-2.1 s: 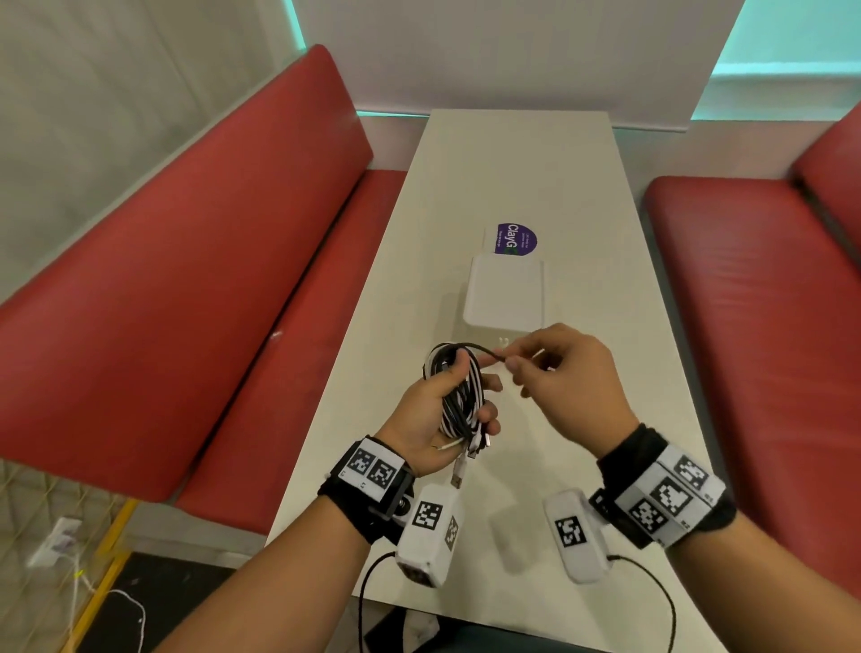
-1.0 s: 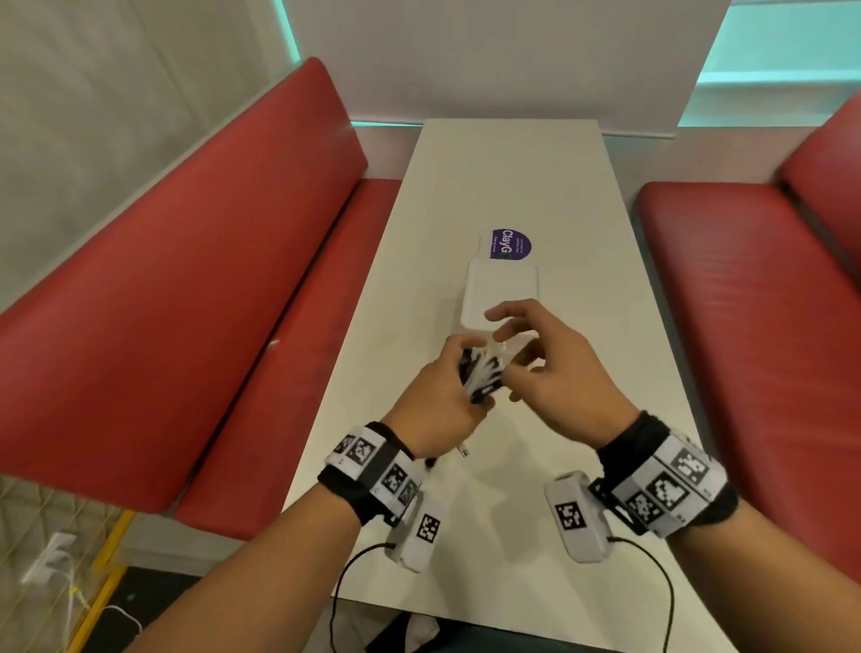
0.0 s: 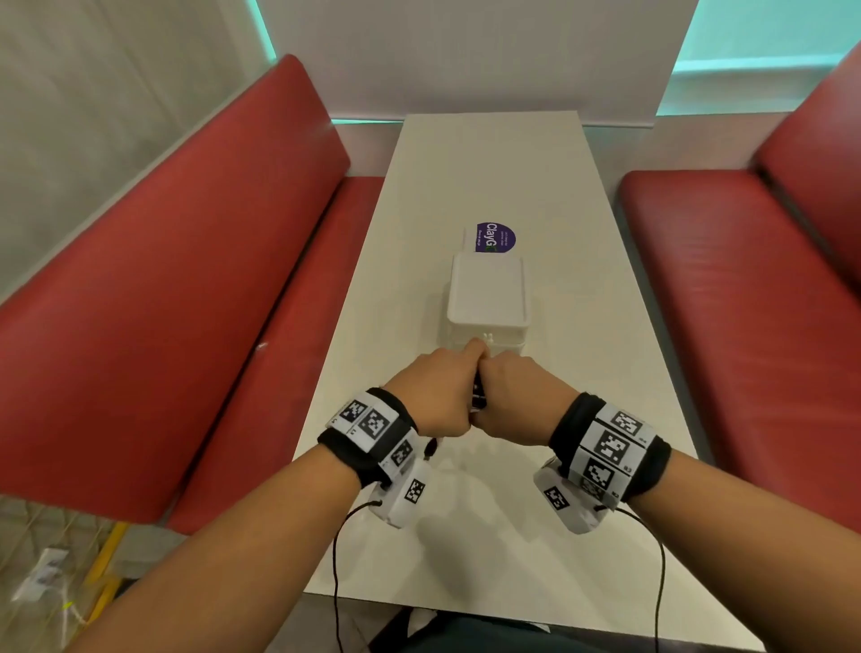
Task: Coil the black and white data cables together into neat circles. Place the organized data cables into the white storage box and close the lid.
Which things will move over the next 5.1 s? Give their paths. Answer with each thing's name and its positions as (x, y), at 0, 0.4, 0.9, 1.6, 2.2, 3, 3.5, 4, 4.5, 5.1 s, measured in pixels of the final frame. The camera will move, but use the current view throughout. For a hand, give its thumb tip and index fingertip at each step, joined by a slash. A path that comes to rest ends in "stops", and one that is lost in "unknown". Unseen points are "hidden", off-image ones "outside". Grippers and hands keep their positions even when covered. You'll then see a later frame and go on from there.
bundle of black and white data cables: (478, 390) (485, 392) (464, 410) (482, 406) (482, 320) (483, 322) (483, 327) (498, 370) (497, 364) (495, 361)
left hand: (463, 411)/(482, 368) (473, 410)/(484, 355) (480, 426)/(485, 394) (472, 411)/(467, 413) (455, 325)/(461, 307) (461, 330)/(464, 316) (458, 333)/(460, 319) (471, 366)/(466, 361) (501, 382)/(471, 355) (497, 385)/(473, 358)
right hand: (475, 404)/(481, 397) (489, 397)/(485, 381) (479, 416)/(483, 401) (501, 410)/(497, 409) (499, 358)/(498, 374) (496, 355)/(495, 353) (513, 394)/(512, 382) (514, 391)/(521, 391) (510, 398)/(521, 391) (498, 365)/(498, 360)

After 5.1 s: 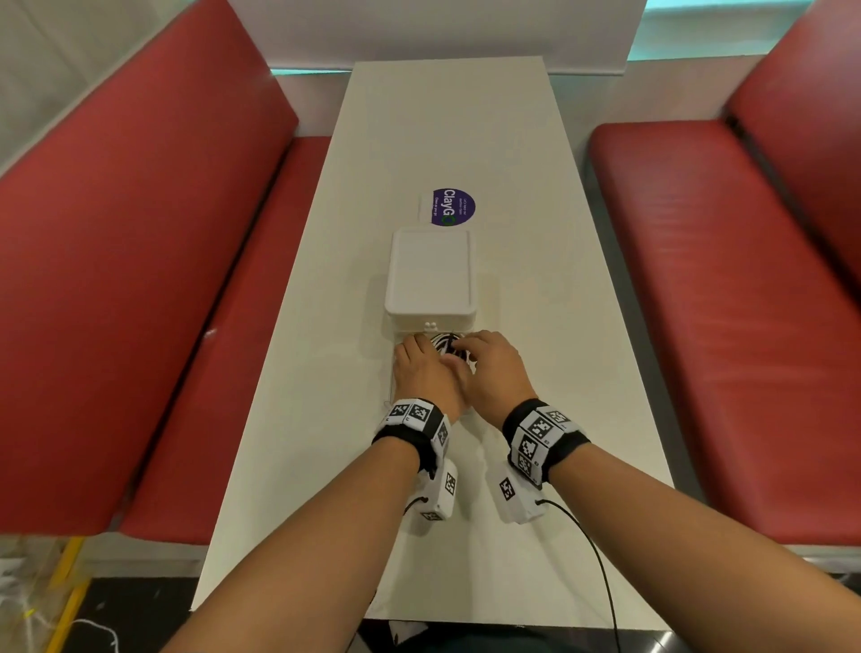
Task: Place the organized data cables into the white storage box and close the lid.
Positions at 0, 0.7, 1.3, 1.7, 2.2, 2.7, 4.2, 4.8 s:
bundle of black and white data cables: (449, 349) (427, 360) (432, 359) (427, 361) (423, 365) (425, 361) (440, 356) (435, 345)
left hand: (453, 373)/(427, 345) (413, 398)/(417, 398) (406, 417)/(442, 402) (408, 423)/(444, 405) (406, 370)/(423, 296) (403, 367)/(428, 304) (424, 354)/(430, 308) (424, 387)/(433, 309)
right hand: (451, 354)/(453, 347) (461, 376)/(446, 348) (438, 378)/(435, 351) (439, 381)/(429, 355) (431, 375)/(422, 354) (436, 362)/(434, 360) (460, 401)/(462, 355) (467, 386)/(479, 316)

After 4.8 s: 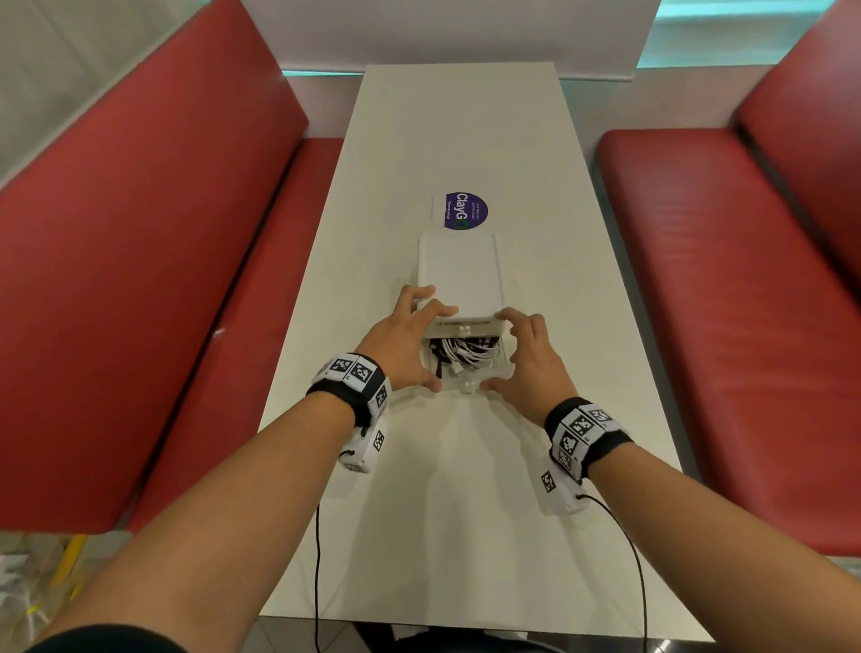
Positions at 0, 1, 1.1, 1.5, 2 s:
left hand: (440, 391)/(450, 313) (436, 375)/(447, 315) (436, 373)/(448, 314) (433, 359)/(446, 316) (424, 346)/(448, 310)
right hand: (483, 390)/(496, 321) (469, 338)/(489, 312) (466, 340)/(488, 312) (483, 349)/(489, 315) (506, 347)/(498, 314)

